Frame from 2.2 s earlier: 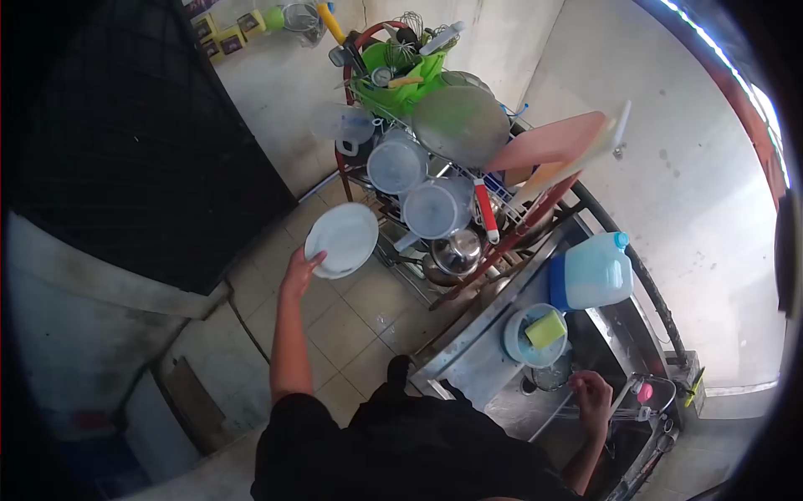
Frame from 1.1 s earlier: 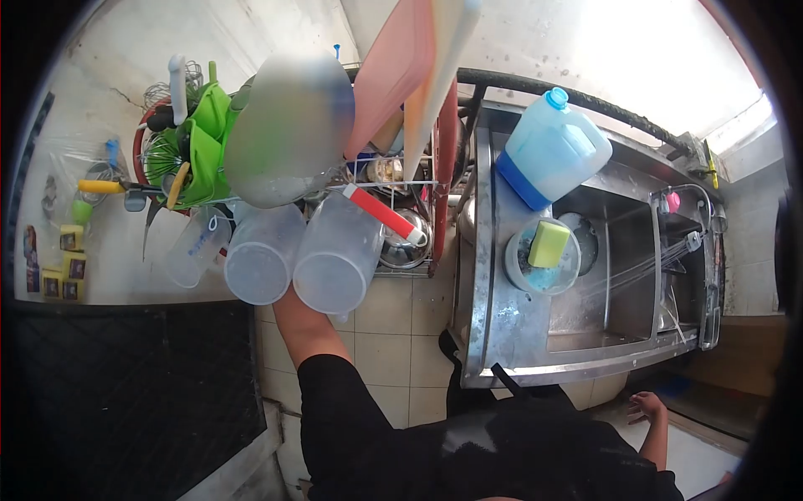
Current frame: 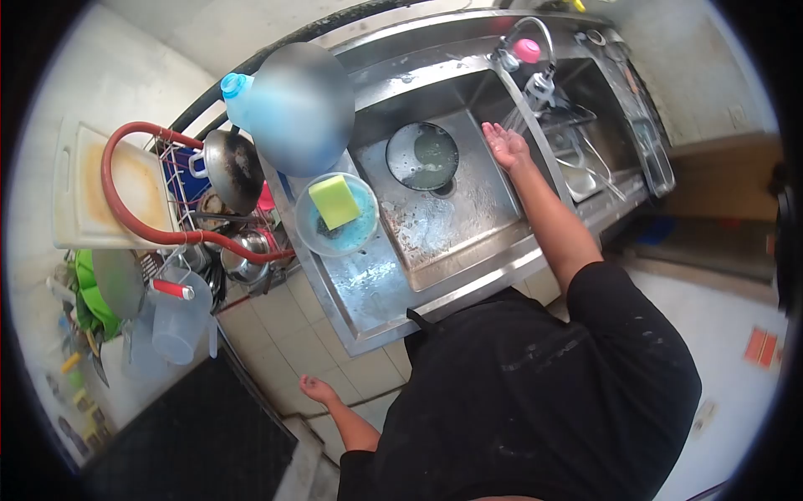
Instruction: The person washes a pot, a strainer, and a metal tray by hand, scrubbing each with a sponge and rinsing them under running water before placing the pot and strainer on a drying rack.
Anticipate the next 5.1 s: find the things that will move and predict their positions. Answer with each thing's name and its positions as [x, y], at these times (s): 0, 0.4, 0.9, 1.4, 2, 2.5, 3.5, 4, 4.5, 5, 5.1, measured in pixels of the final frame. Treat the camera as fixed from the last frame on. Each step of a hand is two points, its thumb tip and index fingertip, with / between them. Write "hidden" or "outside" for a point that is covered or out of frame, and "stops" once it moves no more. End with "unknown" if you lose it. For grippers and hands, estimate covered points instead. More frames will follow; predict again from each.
metal pot with black interior: [422, 157] [424, 155] [455, 176] [476, 166] [475, 191] [493, 171] [487, 158] [505, 144] [490, 145] [486, 152] [492, 148]
left hand: [312, 380]/[304, 375] [428, 394]/[425, 393] [436, 393]/[429, 391] [423, 381]/[418, 379] [414, 382]/[410, 377] [489, 221]/[487, 207] [474, 149]/[468, 146] [514, 193]/[519, 189] [491, 191]/[493, 190] [510, 167]/[505, 153] [507, 174]/[503, 162]
right hand: [505, 128]/[492, 124] [437, 180]/[432, 175] [476, 203]/[477, 204] [491, 189]/[491, 187] [495, 161]/[489, 171] [524, 154]/[515, 164] [503, 154]/[491, 159] [551, 125]/[520, 140] [520, 160]/[511, 150] [532, 158]/[524, 127] [538, 154]/[532, 121]

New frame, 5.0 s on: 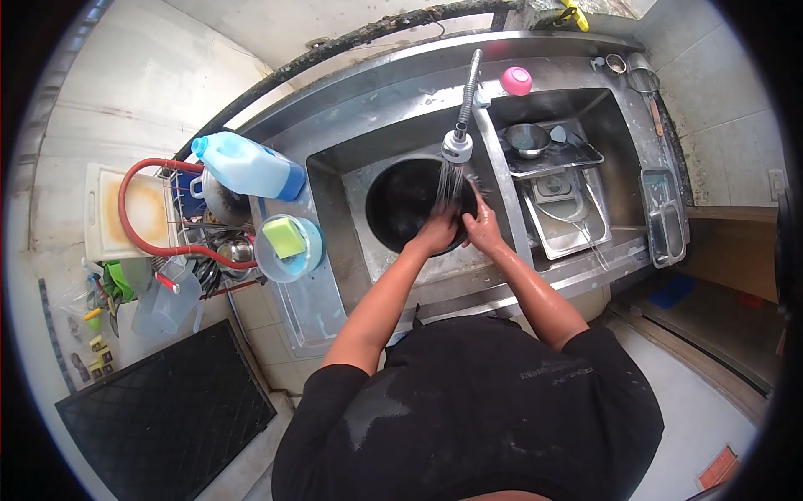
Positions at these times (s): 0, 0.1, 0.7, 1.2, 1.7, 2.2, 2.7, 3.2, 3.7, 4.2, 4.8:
metal pot with black interior: [420, 207] [427, 203] [419, 209] [439, 218] [437, 212] [441, 206] [439, 209] [441, 213] [438, 219] [423, 225] [431, 208]
left hand: [453, 221]/[453, 204] [450, 228]/[453, 213] [453, 224]/[451, 214] [449, 254]/[445, 248] [424, 219]/[423, 209] [428, 208]/[425, 201] [440, 241]/[438, 235] [438, 232]/[435, 228] [423, 229]/[417, 220] [447, 193]/[450, 195] [434, 214]/[427, 195]
right hand: [468, 218]/[468, 182] [473, 215]/[475, 176] [468, 215]/[466, 177] [481, 209]/[476, 183] [478, 205]/[474, 176] [489, 206]/[485, 175] [483, 198]/[473, 169] [487, 202]/[480, 174] [488, 216]/[481, 188] [471, 223]/[468, 191] [475, 214]/[467, 181]

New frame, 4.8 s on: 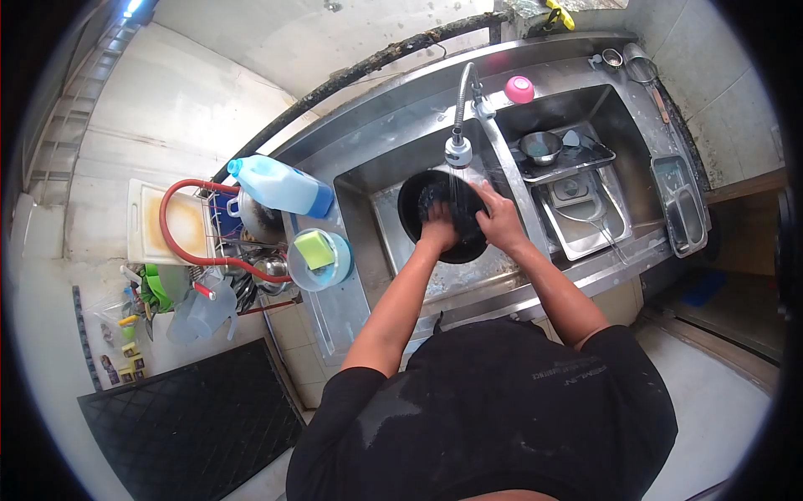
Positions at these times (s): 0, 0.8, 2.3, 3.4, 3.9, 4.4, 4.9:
metal pot with black interior: [445, 214] [456, 224] [496, 208] [487, 200] [454, 204] [460, 244] [463, 220]
left hand: [451, 221]/[444, 204] [454, 212]/[457, 199] [509, 190]/[500, 179] [476, 199]/[476, 187] [478, 234]/[467, 234] [449, 231]/[452, 234] [436, 209]/[455, 207]
right hand: [483, 213]/[472, 183] [495, 216]/[489, 194] [538, 212]/[541, 196] [527, 211]/[525, 189] [492, 213]/[487, 199] [488, 212]/[494, 216] [493, 205]/[493, 207]

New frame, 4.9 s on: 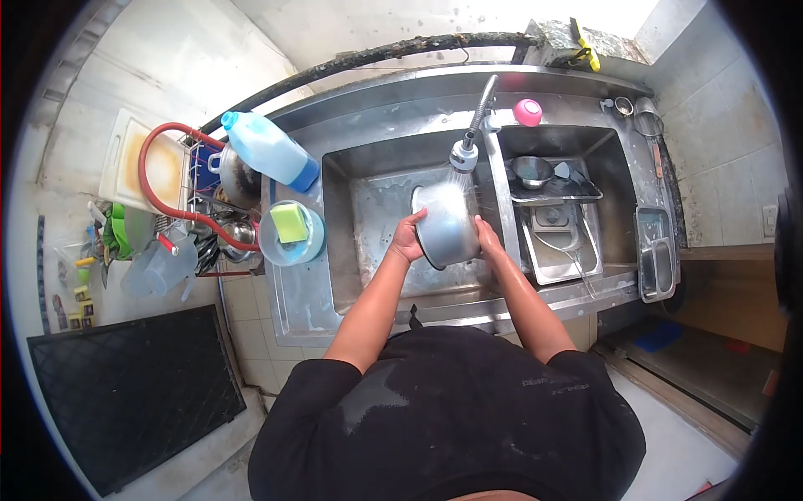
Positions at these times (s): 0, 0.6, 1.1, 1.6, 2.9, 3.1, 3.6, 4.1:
metal pot with black interior: [445, 224] [444, 195] [441, 186] [446, 187] [442, 199] [439, 211] [436, 218] [438, 212]
left hand: [424, 207]/[444, 209] [452, 243]/[463, 227] [459, 238]/[455, 216] [462, 228]/[460, 218] [445, 219]/[439, 196] [447, 241]/[434, 218] [443, 249]/[445, 246] [457, 248]/[450, 242]
right hand: [477, 215]/[475, 218] [476, 218]/[475, 213] [475, 211]/[478, 193] [477, 216]/[485, 191] [471, 230]/[472, 219] [468, 237]/[472, 222] [470, 239]/[471, 225] [468, 235]/[469, 219]

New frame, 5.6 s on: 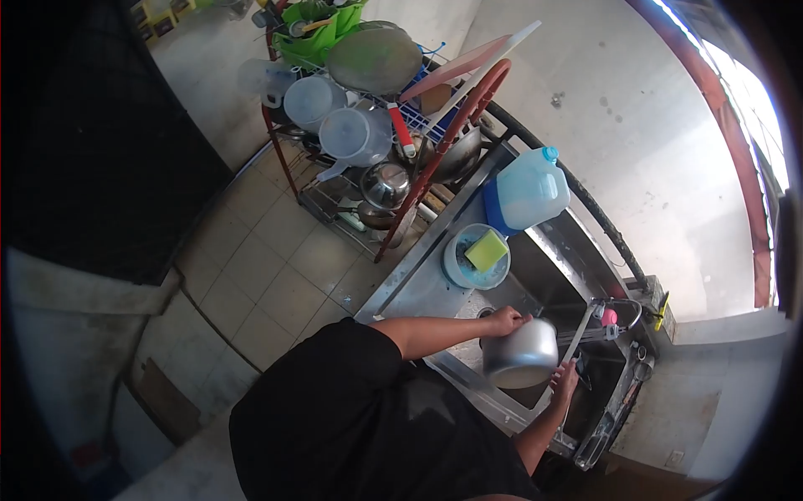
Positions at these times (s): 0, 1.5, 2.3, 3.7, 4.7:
metal pot with black interior: [519, 352] [293, 202] [310, 159] hidden hidden
large mesh strainer with wire handle: [564, 392] [564, 392] [564, 392] [564, 392] [571, 409]
left hand: [532, 317]/[521, 330] [279, 233]/[284, 220] [305, 171]/[309, 171] [392, 305]/[396, 300] [515, 328]/[511, 328]
right hand: [574, 359]/[561, 363] [368, 282]/[368, 280] [373, 289]/[374, 286] [559, 335]/[560, 330] [583, 435]/[580, 436]

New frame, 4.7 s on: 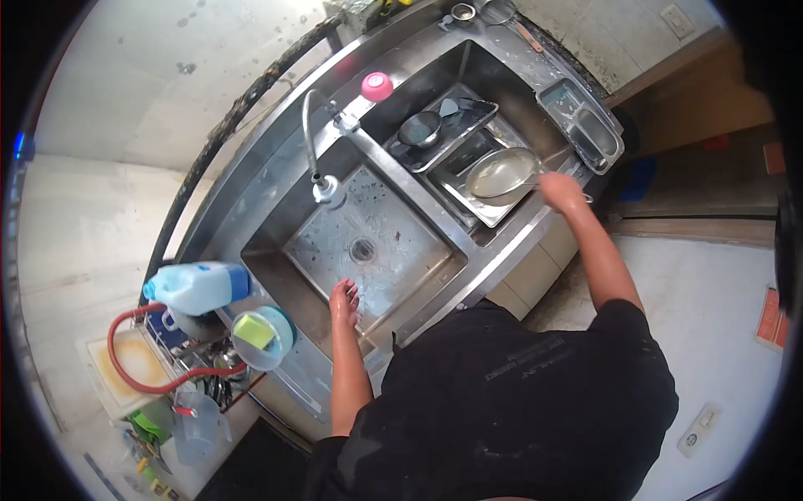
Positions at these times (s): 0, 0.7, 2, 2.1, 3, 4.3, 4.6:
large mesh strainer with wire handle: [503, 175] [335, 280] [333, 296] [333, 297] [324, 317] [282, 384] [292, 394]
yellow-green sponge: [253, 331] [253, 331] [261, 341] [265, 335] [250, 342] [245, 316] [273, 353]
left hand: [345, 279]/[347, 277] [303, 346]/[294, 345] [313, 311]/[319, 297] [313, 312]/[320, 298] [311, 320]/[318, 309] [253, 381]/[264, 379] [260, 385]/[267, 381]
right hand: [548, 186]/[550, 188] [386, 284]/[397, 289] [252, 342]/[246, 343] [257, 334]/[250, 335] [256, 351]/[250, 347] [260, 330]/[237, 331] [295, 377]/[270, 362]

